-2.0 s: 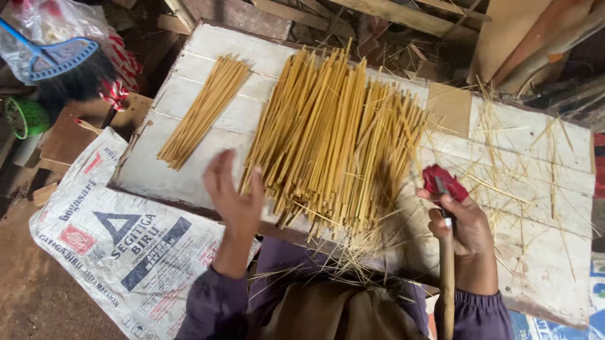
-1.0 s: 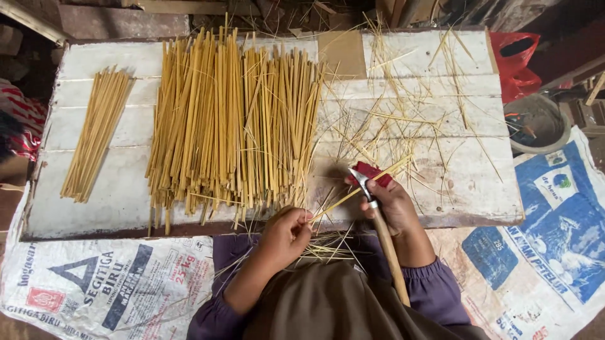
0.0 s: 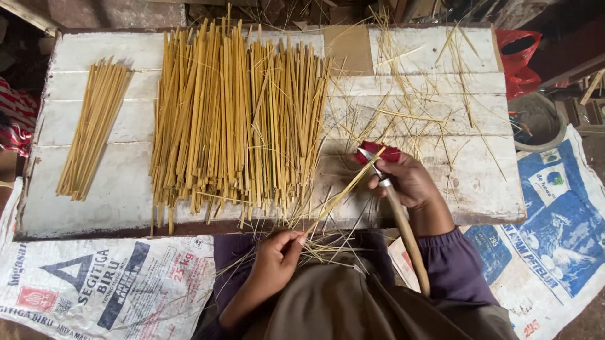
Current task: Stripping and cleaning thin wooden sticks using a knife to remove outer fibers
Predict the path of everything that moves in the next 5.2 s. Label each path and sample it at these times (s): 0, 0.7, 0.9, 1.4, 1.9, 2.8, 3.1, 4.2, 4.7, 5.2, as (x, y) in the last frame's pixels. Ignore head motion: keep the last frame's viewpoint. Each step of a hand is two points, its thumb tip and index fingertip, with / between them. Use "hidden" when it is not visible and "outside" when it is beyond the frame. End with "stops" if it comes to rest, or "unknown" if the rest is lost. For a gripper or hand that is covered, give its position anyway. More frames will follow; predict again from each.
knife with long wooden handle: (400, 219) (346, 253) (367, 237) (364, 241) (350, 254) (349, 256) (392, 222) (382, 231) (346, 257) (390, 233)
thin bamboo stick: (344, 192) (324, 191) (328, 196) (329, 197) (328, 199) (329, 198) (331, 203) (327, 200) (329, 203) (330, 206)
left hand: (303, 241)/(307, 236) (296, 232)/(302, 228) (292, 242)/(298, 238) (294, 241)/(297, 234) (298, 238)/(299, 237) (295, 234)/(295, 231) (289, 244)/(289, 239) (291, 242)/(288, 225) (304, 232)/(304, 239) (313, 227)/(312, 231)
right hand: (377, 165)/(370, 159) (317, 221)/(301, 198) (337, 198)/(319, 183) (332, 201)/(315, 184) (321, 220)/(311, 215) (319, 219)/(307, 200) (367, 177)/(355, 165) (359, 184)/(349, 170) (318, 229)/(310, 228) (372, 178)/(367, 172)

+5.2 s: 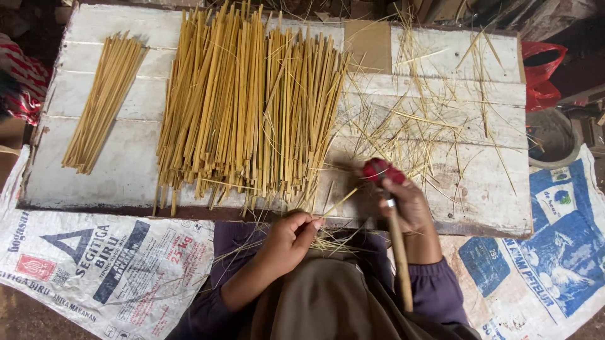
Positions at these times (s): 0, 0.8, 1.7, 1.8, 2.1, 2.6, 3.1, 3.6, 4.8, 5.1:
knife with long wooden handle: (397, 236) (385, 245) (403, 229) (373, 249) (395, 228) (373, 245) (345, 255) (344, 258) (342, 258) (370, 234)
thin bamboo stick: (337, 204) (307, 203) (334, 204) (334, 201) (332, 204) (326, 204) (325, 203) (322, 210) (316, 213) (317, 218)
left hand: (319, 224)/(317, 228) (305, 204)/(315, 199) (303, 233)/(305, 228) (304, 231)/(306, 228) (299, 235)/(303, 233) (303, 233)/(307, 221) (299, 234)/(307, 226) (297, 239)/(306, 233) (292, 244)/(302, 236) (283, 251)/(293, 242)
right hand: (383, 179)/(378, 172) (373, 189)/(364, 183) (391, 174)/(383, 156) (349, 201)/(336, 180) (379, 172)/(371, 163) (347, 200)/(336, 171) (323, 225)/(309, 203) (319, 230)/(303, 208) (317, 231)/(304, 218) (349, 197)/(339, 187)

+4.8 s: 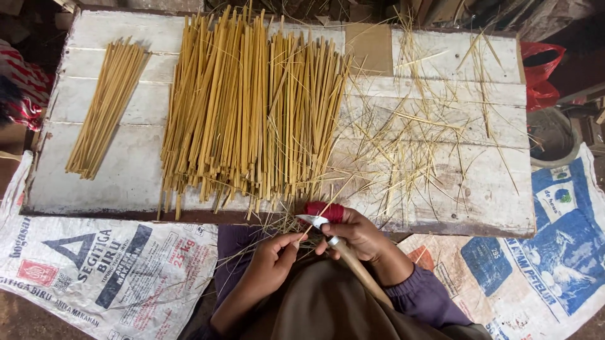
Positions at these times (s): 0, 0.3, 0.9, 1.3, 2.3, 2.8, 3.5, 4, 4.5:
knife with long wooden handle: (348, 257) (376, 233) (369, 236) (369, 234) (364, 243) (363, 248) (371, 246) (368, 241) (353, 200)
thin bamboo stick: (321, 212) (322, 217) (318, 217) (309, 219) (311, 224) (327, 208) (327, 208) (324, 208) (239, 141)
left hand: (297, 243)/(307, 235) (288, 251)/(298, 242) (286, 247)/(296, 240) (294, 238)/(297, 238) (303, 239)/(309, 236) (298, 244)/(300, 240) (291, 246)/(292, 243) (292, 243)/(294, 228) (220, 203)/(223, 193)
right hand: (323, 230)/(309, 217) (355, 197)/(344, 186) (343, 206)/(333, 195) (347, 197)/(336, 180) (345, 200)/(329, 188) (334, 208)/(319, 192) (340, 210)/(335, 209) (344, 197)/(336, 196) (327, 150)/(316, 132)

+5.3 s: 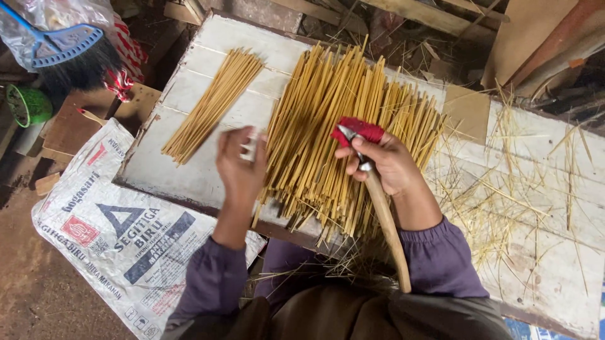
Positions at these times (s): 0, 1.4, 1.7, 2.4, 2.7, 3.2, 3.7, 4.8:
knife with long wooden handle: (380, 203) (392, 250) (380, 248) (425, 289) (429, 290) (453, 296) (447, 273) (458, 303)
left hand: (262, 137)/(253, 130) (429, 268)/(420, 259) (370, 227)/(393, 213) (400, 259)/(401, 259) (401, 291)/(406, 277) (429, 293)/(430, 288) (430, 296)/(435, 247) (375, 140)/(371, 139)
right hand: (358, 142)/(347, 124) (464, 274)/(428, 265) (415, 264)/(404, 260) (434, 326)/(436, 331) (437, 322)/(410, 300) (454, 329)/(439, 312) (470, 276)/(463, 320) (462, 264)/(452, 282)

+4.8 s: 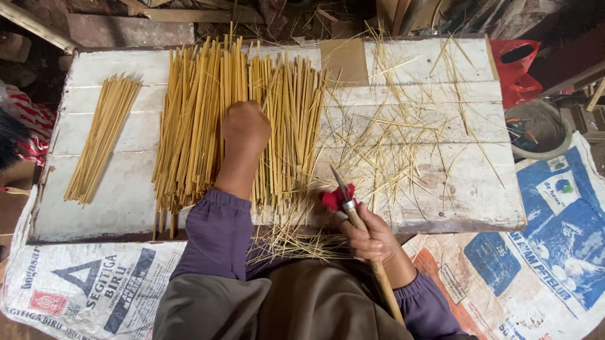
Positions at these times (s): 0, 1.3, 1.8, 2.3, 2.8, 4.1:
knife with long wooden handle: (364, 236) (349, 266) (341, 266) (348, 266) (371, 256) (336, 266)
thin bamboo stick: hidden (325, 192) (327, 192) (326, 198) (324, 199) (321, 204)
left hand: (260, 117)/(259, 118) (293, 238)/(294, 231) (298, 240)/(302, 232) (297, 240)/(300, 231) (294, 244)/(296, 240) (296, 245)/(299, 238)
right hand: (361, 200)/(353, 219) (309, 226)/(298, 218) (309, 234)/(308, 236) (316, 226)/(315, 230) (340, 202)/(323, 199) (305, 237)/(301, 238)

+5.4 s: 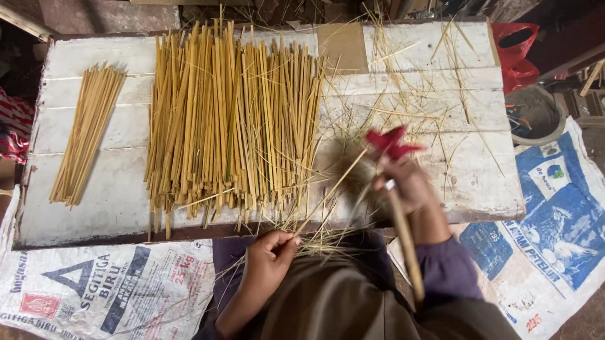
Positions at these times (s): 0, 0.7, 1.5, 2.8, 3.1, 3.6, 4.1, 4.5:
knife with long wooden handle: (401, 225) (368, 245) (394, 221) (376, 227) (371, 228) (360, 236) (353, 242) (381, 227)
thin bamboo stick: (331, 192) (322, 187) (343, 184) (328, 193) (327, 185) (324, 188) (319, 196) (322, 197)
left hand: (298, 243)/(297, 241) (290, 236)/(292, 227) (298, 238)/(300, 231) (294, 238)/(295, 235) (290, 232)/(288, 232) (289, 228)/(286, 226) (289, 229)/(286, 226) (279, 238)/(281, 227)
right hand: (382, 161)/(372, 153) (365, 179)/(340, 183) (376, 166)/(369, 155) (349, 185)/(346, 190) (349, 183)/(341, 186) (332, 196)/(337, 199) (326, 206)/(343, 215) (357, 179)/(345, 171)

